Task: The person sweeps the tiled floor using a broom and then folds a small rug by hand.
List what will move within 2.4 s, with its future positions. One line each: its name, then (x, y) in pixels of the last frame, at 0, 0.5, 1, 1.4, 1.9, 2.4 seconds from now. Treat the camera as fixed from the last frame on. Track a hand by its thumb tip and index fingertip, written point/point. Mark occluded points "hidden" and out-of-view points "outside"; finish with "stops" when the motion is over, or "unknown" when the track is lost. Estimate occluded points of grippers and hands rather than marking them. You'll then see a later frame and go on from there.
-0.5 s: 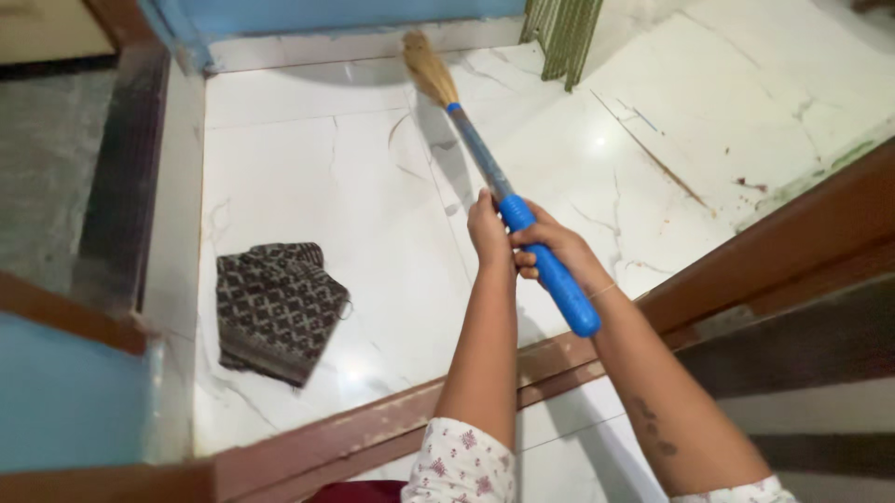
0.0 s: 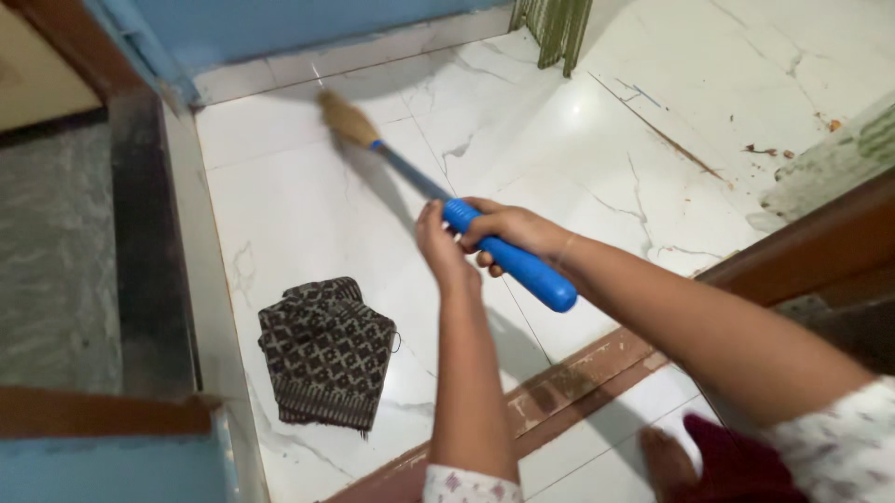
grass broom with blue handle: (434, 193) (508, 121) (560, 78) (388, 186) (515, 126) (378, 172)
left hand: (432, 202)/(434, 197) (414, 210)/(414, 202) (472, 214)/(471, 214) (399, 217)/(391, 218) (432, 226)/(425, 222) (380, 217)/(396, 213)
right hand: (468, 233)/(450, 208) (536, 150)/(529, 157) (538, 119)/(542, 113) (445, 206)/(433, 208) (491, 169)/(492, 170) (416, 205)/(409, 214)

